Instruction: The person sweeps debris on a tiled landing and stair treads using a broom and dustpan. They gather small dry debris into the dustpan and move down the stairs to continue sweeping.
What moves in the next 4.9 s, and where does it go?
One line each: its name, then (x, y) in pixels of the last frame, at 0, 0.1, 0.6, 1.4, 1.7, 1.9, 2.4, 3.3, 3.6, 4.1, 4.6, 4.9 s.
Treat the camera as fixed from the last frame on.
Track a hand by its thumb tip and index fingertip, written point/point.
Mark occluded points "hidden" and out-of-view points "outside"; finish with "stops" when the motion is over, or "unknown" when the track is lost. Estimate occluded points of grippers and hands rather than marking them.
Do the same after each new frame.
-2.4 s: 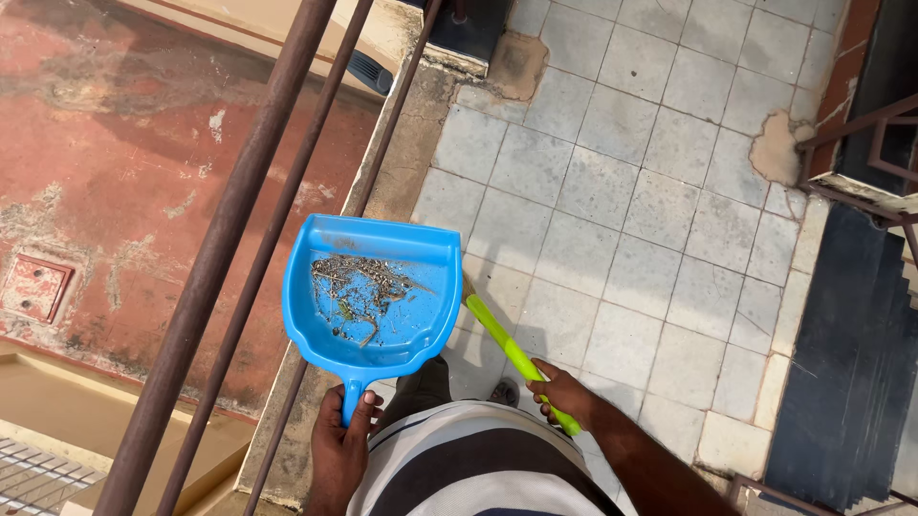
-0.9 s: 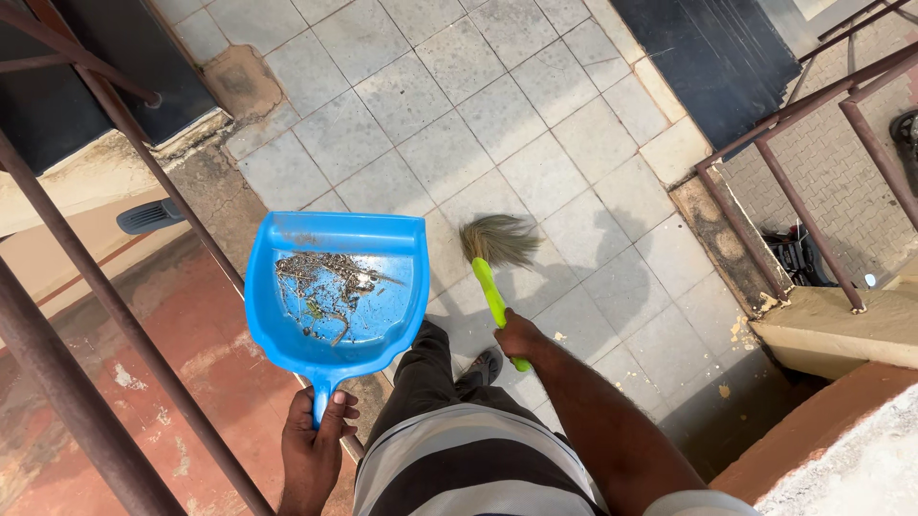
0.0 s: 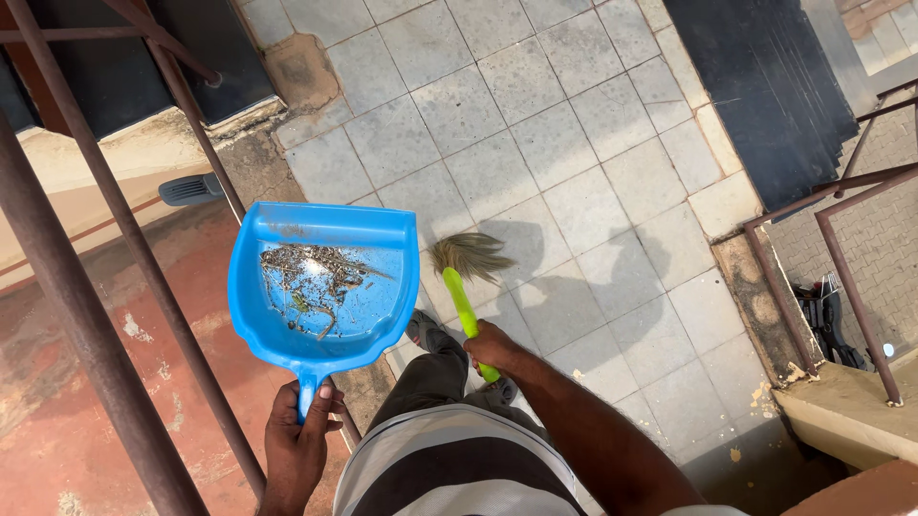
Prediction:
blue plastic dustpan: (323, 291) (315, 280) (323, 236) (492, 109) (485, 107) (464, 103) (372, 70) outside outside outside outside outside
grass broom with lime green handle: (458, 291) (445, 263) (582, 229) (645, 159) (718, 170) (659, 153) (539, 65) outside outside outside outside outside
left hand: (324, 389)/(328, 389) (315, 380)/(319, 380) (326, 327)/(330, 329) (504, 192)/(501, 199) (506, 187)/(502, 195) (494, 183)/(490, 194) (415, 139)/(417, 152) outside outside outside outside outside
right hand: (467, 347)/(470, 340) (448, 318)/(452, 312) (589, 345)/(618, 314) (675, 244)/(685, 221) (710, 237)/(723, 233) (673, 205)/(680, 201) (596, 135)/(593, 134) outside outside outside outside outside

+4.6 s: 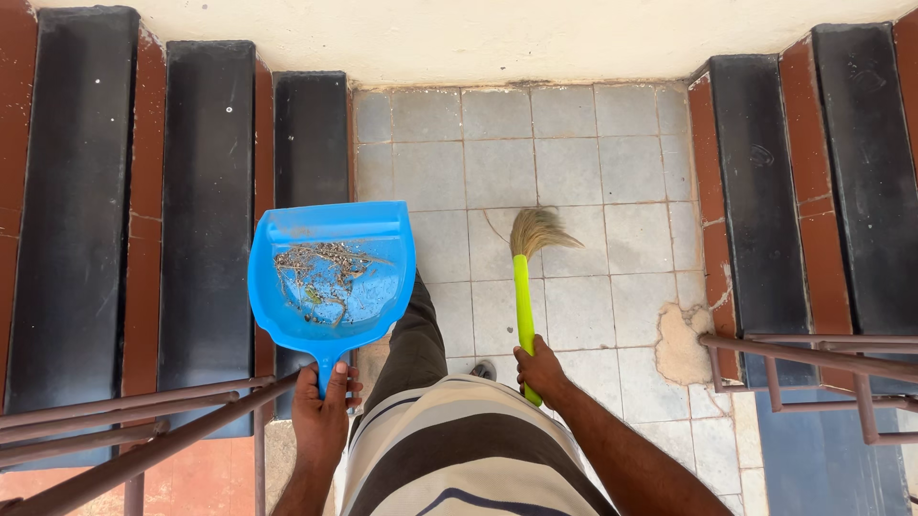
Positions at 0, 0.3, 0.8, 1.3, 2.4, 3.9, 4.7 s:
blue plastic dustpan: (331, 282) (305, 206) (237, 118) (277, 63) outside outside (876, 196)
grass broom with lime green handle: (522, 284) (415, 192) (375, 82) (425, 66) (658, 3) (657, 134) (577, 275)
left hand: (341, 366)/(345, 370) (311, 282)/(316, 290) (236, 182)/(242, 195) (267, 119)/(268, 134) outside outside (855, 120)/(832, 127)
right hand: (513, 350)/(519, 349) (456, 249)/(469, 234) (374, 121)/(381, 130) (403, 101)/(411, 108) (638, 44)/(650, 51) (627, 114)/(612, 144) (551, 228)/(536, 249)

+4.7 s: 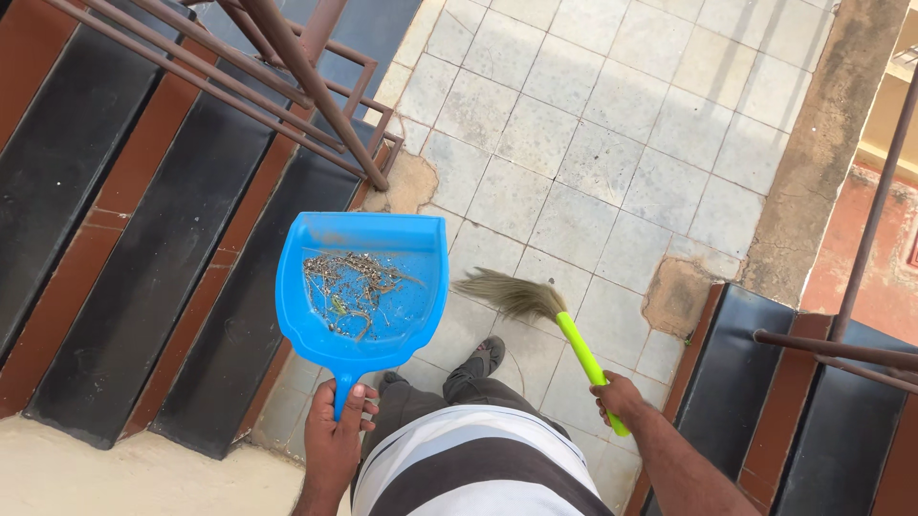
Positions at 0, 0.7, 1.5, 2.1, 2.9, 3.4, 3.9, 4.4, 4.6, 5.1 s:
blue plastic dustpan: (361, 294) (448, 115) (436, 56) (467, 25) outside outside outside outside outside outside
grass broom with lime green handle: (567, 325) (593, 333) (525, 124) (617, 123) (685, 134) (592, 114) (651, 75) (545, 66) (584, 25) (476, 21)
left hand: (358, 385)/(362, 384) (402, 173)/(402, 185) (401, 107)/(402, 122) (463, 82)/(461, 101) (536, 60)/(531, 78) (548, 45)/(541, 62) (518, 52)/(512, 68) (498, 17)/(491, 39) outside outside
right hand: (588, 386)/(596, 369) (547, 371)/(551, 381) (528, 203)/(542, 193) (618, 176)/(623, 171) (706, 191)/(712, 177) (628, 163)/(626, 151) (682, 151)/(678, 141) (570, 101)/(574, 95) (588, 78)/(593, 86) (505, 36)/(504, 33)

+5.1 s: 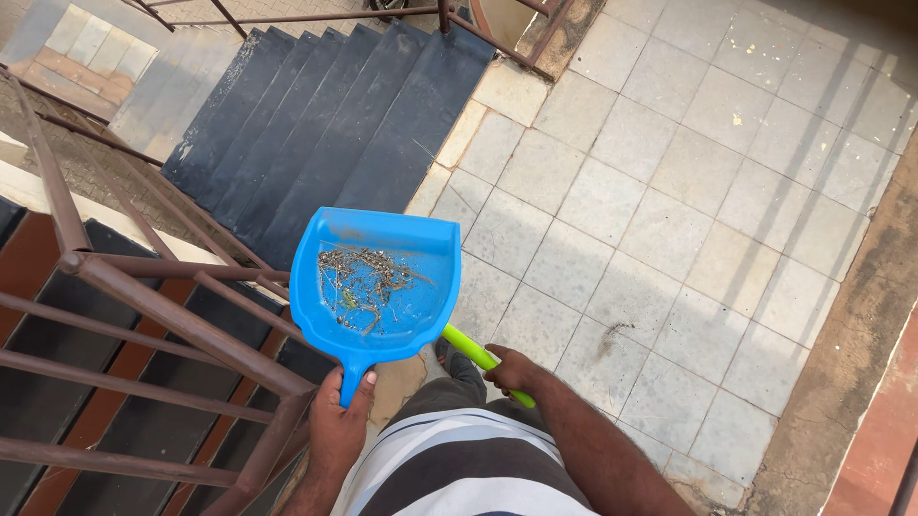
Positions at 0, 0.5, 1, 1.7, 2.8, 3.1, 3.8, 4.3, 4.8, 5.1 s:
blue plastic dustpan: (374, 288) (332, 245) (379, 136) outside outside outside outside outside outside outside
grass broom with lime green handle: (460, 340) (548, 246) (485, 126) (607, 63) (676, 133) (679, 175) (629, 249) (589, 171) (638, 245) (649, 110)
left hand: (372, 375)/(372, 374) (346, 323)/(347, 337) (400, 205)/(396, 209) (490, 54)/(483, 66) outside outside outside outside outside outside
right hand: (488, 376)/(491, 346) (549, 311)/(565, 290) (512, 166)/(516, 151) (592, 123)/(601, 120) (631, 141)/(629, 147) (616, 170)/(631, 190) (576, 251)/(578, 268) (556, 225)/(563, 234) (574, 276)/(599, 290) (618, 159)/(629, 170)

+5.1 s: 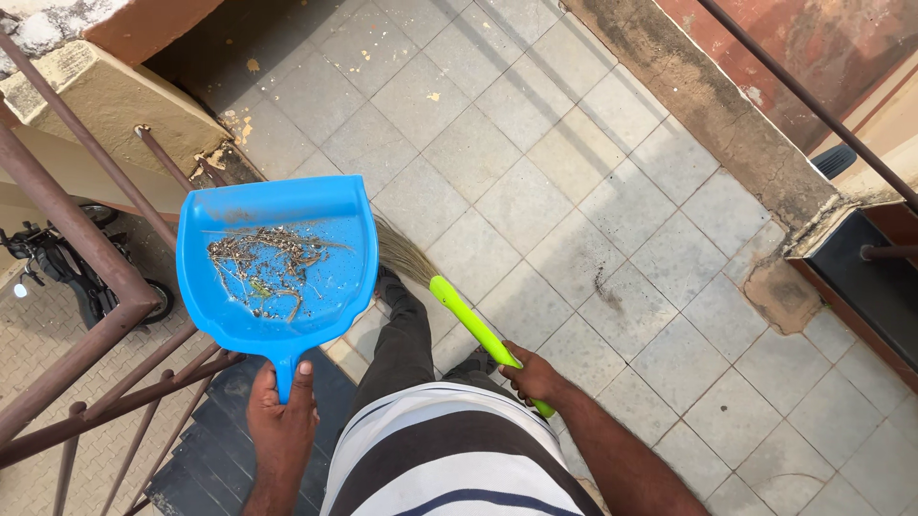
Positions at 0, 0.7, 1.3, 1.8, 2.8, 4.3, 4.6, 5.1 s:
blue plastic dustpan: (278, 268) (135, 132) (91, 124) (170, 1) outside outside outside outside
grass broom with lime green handle: (453, 301) (426, 201) (454, 170) (412, 108) (615, 35) (590, 34) (582, 138) (591, 128)
left hand: (306, 363)/(306, 365) (168, 225)/(174, 230) (135, 207)/(144, 217) (194, 90)/(194, 106) outside outside outside outside
right hand: (503, 370)/(508, 341) (464, 282)/(477, 255) (461, 229)/(465, 229) (443, 182)/(458, 161) (580, 58)/(578, 70) (533, 28)/(541, 61) (529, 127)/(533, 145) (518, 120)/(528, 152)

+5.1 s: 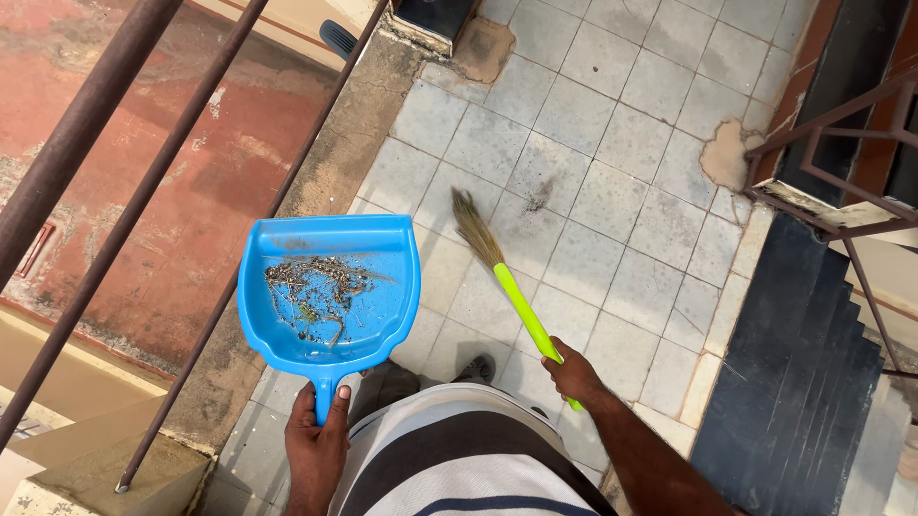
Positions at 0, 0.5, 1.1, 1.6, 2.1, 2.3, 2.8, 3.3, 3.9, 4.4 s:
blue plastic dustpan: (328, 297) (320, 228) (289, 109) (293, 87) (286, 94) (313, 78) (365, 90) (363, 133) (425, 155) (413, 135)
grass broom with lime green handle: (511, 288) (465, 247) (452, 141) (418, 79) (471, 135) (500, 169) (468, 194) (541, 233) (578, 253) (596, 338)
left hand: (345, 390)/(340, 384) (332, 315)/(330, 315) (281, 177)/(280, 179) (282, 152)/(284, 154) (272, 153)/(269, 154) (295, 138)/(294, 144) (338, 163)/(336, 168) (351, 211)/(349, 216) (404, 236)/(399, 239) (393, 216)/(388, 219)
right hand: (545, 362)/(556, 338) (490, 329)/(502, 306) (447, 193)/(450, 191) (409, 147)/(429, 140) (444, 176)/(447, 180) (464, 216)/(471, 218) (465, 249)/(478, 244) (542, 308)/(558, 289) (593, 339)/(602, 314) (561, 399)/(582, 399)

